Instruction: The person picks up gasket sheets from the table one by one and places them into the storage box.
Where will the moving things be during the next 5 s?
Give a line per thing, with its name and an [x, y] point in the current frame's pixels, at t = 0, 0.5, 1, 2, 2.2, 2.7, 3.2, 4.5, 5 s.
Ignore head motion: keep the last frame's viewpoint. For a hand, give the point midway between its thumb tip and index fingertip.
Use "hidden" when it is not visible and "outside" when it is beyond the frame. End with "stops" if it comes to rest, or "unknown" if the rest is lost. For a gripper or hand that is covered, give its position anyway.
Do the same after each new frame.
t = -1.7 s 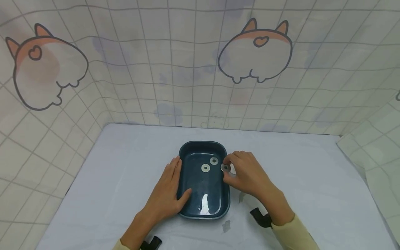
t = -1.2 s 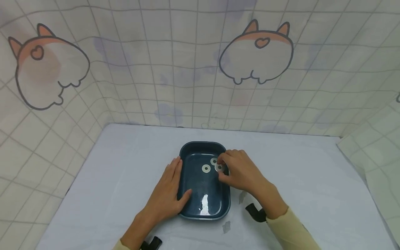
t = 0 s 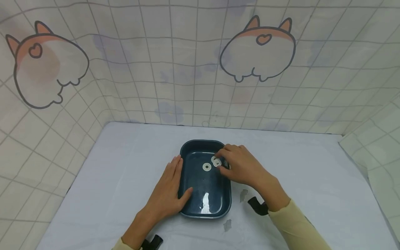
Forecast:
right hand: [216, 161] [227, 164] [240, 165] [245, 176] [245, 177] [247, 180] stops

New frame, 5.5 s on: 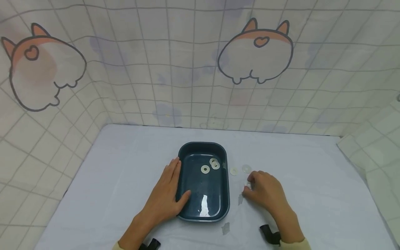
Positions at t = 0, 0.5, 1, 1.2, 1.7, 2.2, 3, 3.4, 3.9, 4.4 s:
silver ring gasket: [249, 184] [245, 183] [243, 181] [242, 180] [238, 175] [234, 170] [224, 166] [220, 165] [216, 166] [213, 167]
right hand: [245, 183] [242, 181] [240, 179] [240, 177] [237, 173] [233, 169] [223, 166] [219, 165] [214, 166] [211, 165]

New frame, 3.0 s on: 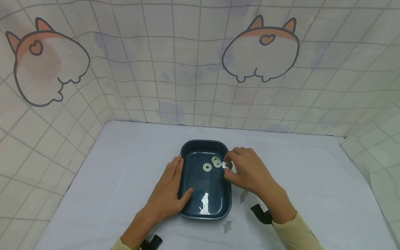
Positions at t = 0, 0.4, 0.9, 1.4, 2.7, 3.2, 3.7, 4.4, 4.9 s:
silver ring gasket: [226, 165] [222, 164] [218, 165] [215, 165] [208, 156] stops
right hand: [226, 165] [221, 164] [216, 165] [214, 164] [230, 162] [241, 168] [247, 170] [252, 172] [253, 172]

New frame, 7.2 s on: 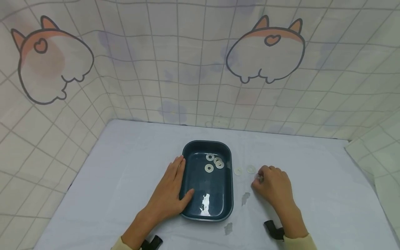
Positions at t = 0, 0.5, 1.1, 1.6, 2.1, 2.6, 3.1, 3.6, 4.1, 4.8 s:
silver ring gasket: [258, 178] [258, 177] [256, 178] [252, 178] [251, 176] [249, 174] [244, 170] [239, 168] [230, 167] [219, 181]
right hand: [257, 176] [256, 176] [254, 176] [251, 175] [248, 173] [247, 172] [242, 169] [237, 167] [229, 166] [222, 167]

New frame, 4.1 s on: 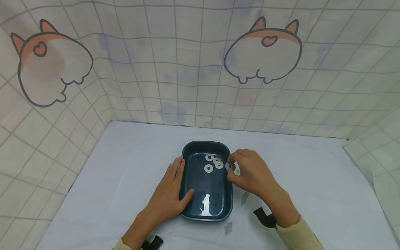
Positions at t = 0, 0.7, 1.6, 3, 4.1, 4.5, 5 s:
silver ring gasket: [229, 167] [218, 181] stops
right hand: [228, 166] [221, 167] [237, 169] [248, 169] stops

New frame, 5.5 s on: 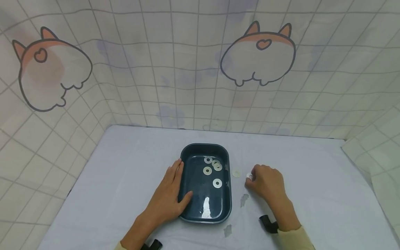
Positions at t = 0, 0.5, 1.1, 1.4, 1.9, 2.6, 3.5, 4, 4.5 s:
silver ring gasket: [250, 176] [249, 177] [247, 177] [246, 177] [244, 178] [244, 177] [241, 175] [236, 174] [228, 172]
right hand: [248, 175] [248, 176] [246, 175] [244, 175] [243, 175] [242, 175] [238, 174] [234, 172] [227, 171]

